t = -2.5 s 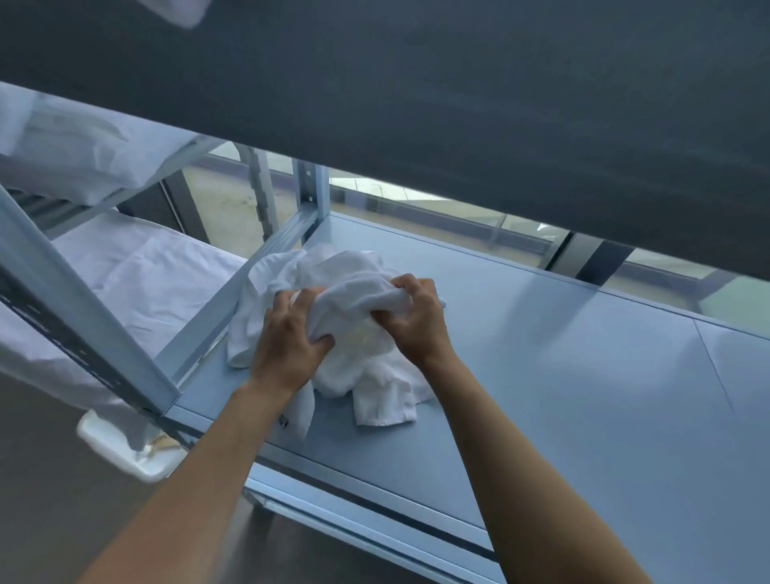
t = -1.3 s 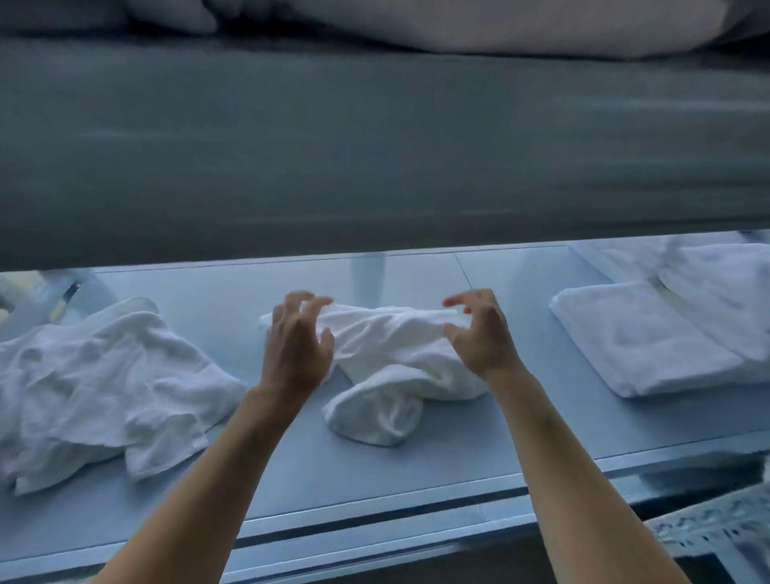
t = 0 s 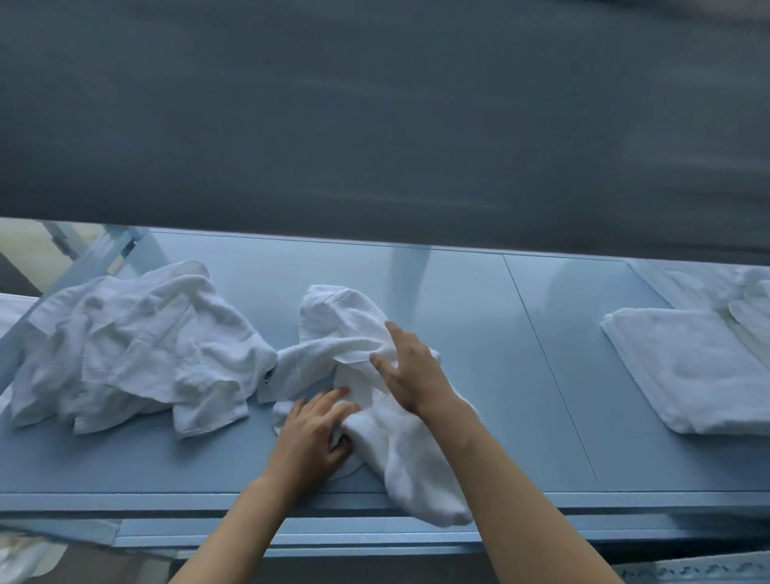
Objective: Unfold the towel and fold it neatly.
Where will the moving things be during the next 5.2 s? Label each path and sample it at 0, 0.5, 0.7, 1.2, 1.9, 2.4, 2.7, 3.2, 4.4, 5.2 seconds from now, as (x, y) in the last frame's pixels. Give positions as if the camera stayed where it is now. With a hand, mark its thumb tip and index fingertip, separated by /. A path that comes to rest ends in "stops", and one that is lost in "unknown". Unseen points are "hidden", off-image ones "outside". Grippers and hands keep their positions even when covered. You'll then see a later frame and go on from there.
white towel: (373, 403) (379, 439) (389, 443) (418, 402) (426, 406) (433, 441) (423, 456) (455, 495) (464, 436) (469, 459)
left hand: (349, 443)/(357, 414) (393, 403)/(383, 380) (381, 408)/(381, 396) (297, 343)/(318, 302) (366, 396)/(378, 379) (376, 473)/(420, 453) (389, 415)/(377, 379) (409, 510)/(408, 459) (408, 381)/(407, 356) (415, 386)/(436, 362)
right hand: (374, 355)/(383, 328) (403, 378)/(406, 349) (409, 392)/(406, 356) (536, 335)/(538, 299) (496, 405)/(503, 372) (512, 436)/(493, 422) (481, 405)/(491, 377) (525, 494)/(535, 456) (512, 372)/(517, 344) (508, 414)/(493, 390)

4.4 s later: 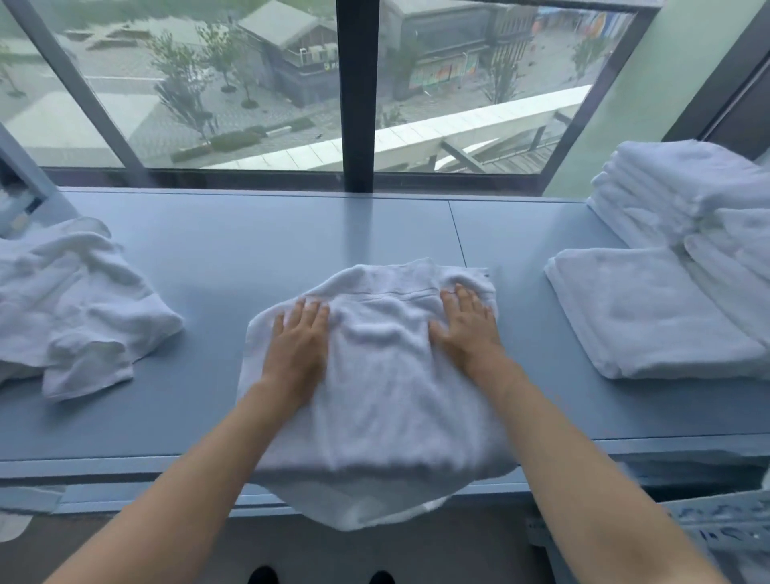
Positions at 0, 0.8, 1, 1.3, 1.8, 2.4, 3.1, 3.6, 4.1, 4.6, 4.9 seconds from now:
white towel: (379, 391) (370, 414) (364, 414) (371, 421) (394, 439) (395, 426) (393, 398) (391, 394) (381, 363) stops
left hand: (317, 337)/(320, 311) (305, 339)/(328, 312) (291, 372)/(313, 318) (330, 387)/(302, 351) (347, 434)/(332, 389) (334, 383)/(321, 344) (329, 325)/(315, 296) (339, 437)/(322, 391) (337, 334)/(319, 301) (334, 329)/(320, 300) (326, 405)/(320, 368)
right hand: (431, 322)/(445, 294) (422, 366)/(410, 342) (420, 365)/(409, 339) (439, 390)/(447, 341) (493, 427)/(501, 396) (463, 360)/(483, 326) (423, 405)/(428, 358) (421, 402)/(428, 354) (407, 313)/(410, 282) (472, 388)/(468, 348) (473, 388)/(469, 347)

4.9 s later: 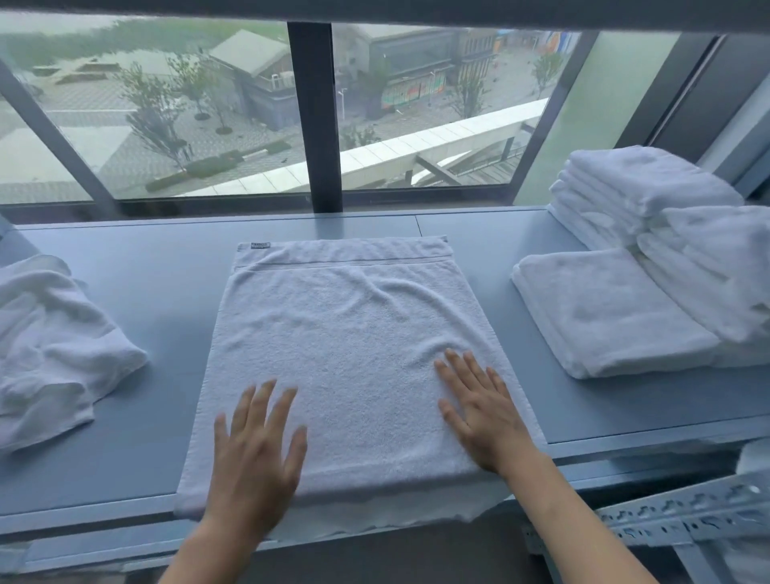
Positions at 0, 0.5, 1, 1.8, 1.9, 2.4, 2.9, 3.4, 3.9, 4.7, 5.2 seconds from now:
white towel: (355, 385) (341, 382) (353, 393) (393, 472) (397, 505) outside outside outside outside (334, 415) (329, 393)
left hand: (297, 429)/(291, 391) (271, 444)/(263, 399) (257, 507)/(261, 445) (235, 508)/(269, 492) (226, 518)/(261, 502) outside outside outside (62, 541)/(111, 503) (219, 305)/(220, 254) (269, 474)/(261, 423)
right hand: (445, 399)/(441, 358) (437, 387)/(431, 347) (479, 477)/(454, 399) outside/(598, 532) outside outside unknown

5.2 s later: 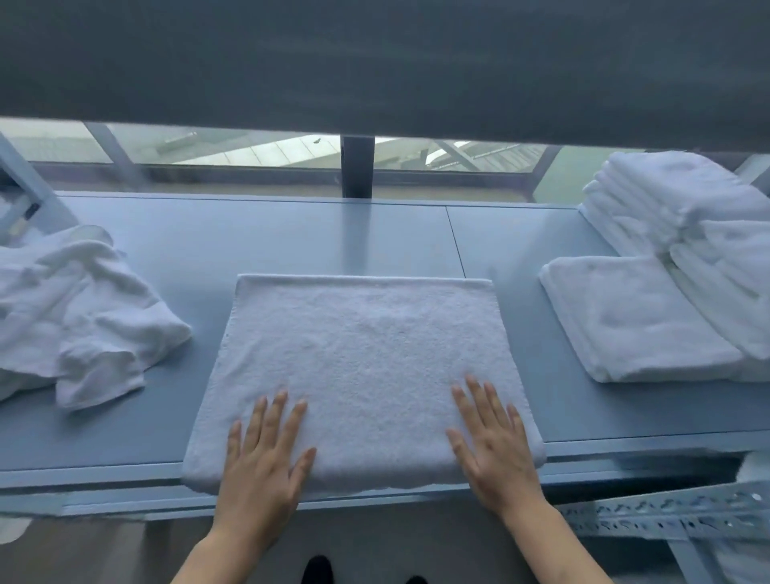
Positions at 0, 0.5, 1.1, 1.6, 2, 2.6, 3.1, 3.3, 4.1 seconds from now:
white towel: (365, 379) (377, 344) (377, 346) (379, 343) (378, 329) (371, 313) (379, 330) (378, 315) (372, 335)
left hand: (308, 449)/(300, 402) (327, 343)/(317, 312) (342, 489)/(350, 428) (259, 485)/(302, 423) (260, 439)/(311, 407) (248, 418)/(283, 374) (259, 439)/(281, 401) (255, 408)/(282, 378) (227, 432)/(255, 428)
right hand: (456, 430)/(460, 384) (447, 335)/(450, 306) (422, 484)/(399, 415) (518, 454)/(469, 406) (518, 411)/(474, 386) (511, 399)/(470, 361) (528, 432)/(486, 392) (523, 402)/(482, 367) (525, 415)/(491, 394)

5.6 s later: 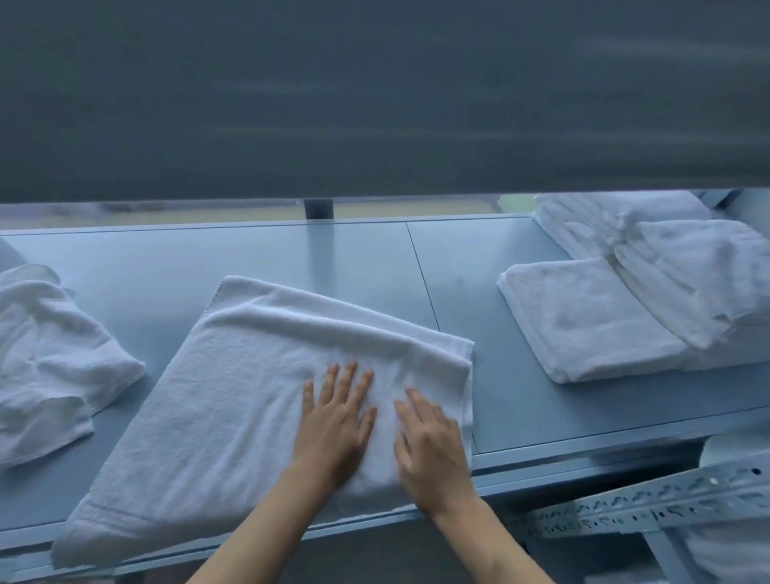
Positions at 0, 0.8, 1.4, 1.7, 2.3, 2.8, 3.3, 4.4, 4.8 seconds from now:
white towel: (295, 415) (292, 414) (308, 418) (336, 416) (330, 422) (331, 413) (334, 414) (342, 448) (443, 494)
left hand: (371, 406)/(367, 366) (369, 411)/(365, 371) (373, 429)/(363, 393) (296, 361)/(290, 328) (238, 373)/(223, 345) (239, 448)/(232, 403) (246, 462)/(235, 414) (233, 526)/(266, 477) (295, 534)/(331, 518)
right hand: (399, 429)/(397, 398) (465, 347)/(464, 351) (401, 382)/(412, 345) (418, 378)/(426, 339) (415, 408)/(421, 366) (417, 394)/(422, 353) (422, 399)/(415, 361) (515, 490)/(459, 430) outside/(592, 522)

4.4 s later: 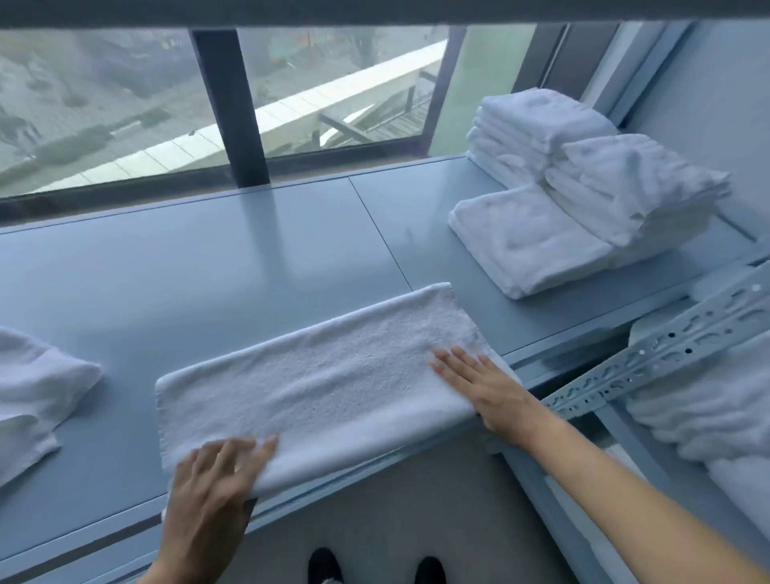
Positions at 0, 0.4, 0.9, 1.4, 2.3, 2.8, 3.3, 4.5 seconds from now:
white towel: (334, 397) (437, 409) (611, 527) (454, 461) (336, 359) (345, 360) (343, 354) (341, 340)
left hand: (245, 490)/(267, 439) (312, 474)/(342, 453) (460, 511)/(474, 483) (302, 485)/(316, 484) (244, 358)/(241, 327) (298, 469)/(309, 399) (231, 470)/(265, 408) (267, 372)/(263, 338)
right hand: (495, 393)/(439, 354) (609, 432)/(559, 399) outside/(754, 496) (617, 433)/(575, 408) (410, 301)/(400, 272) (417, 412)/(379, 362) (481, 372)/(430, 334) (419, 364)/(385, 319)

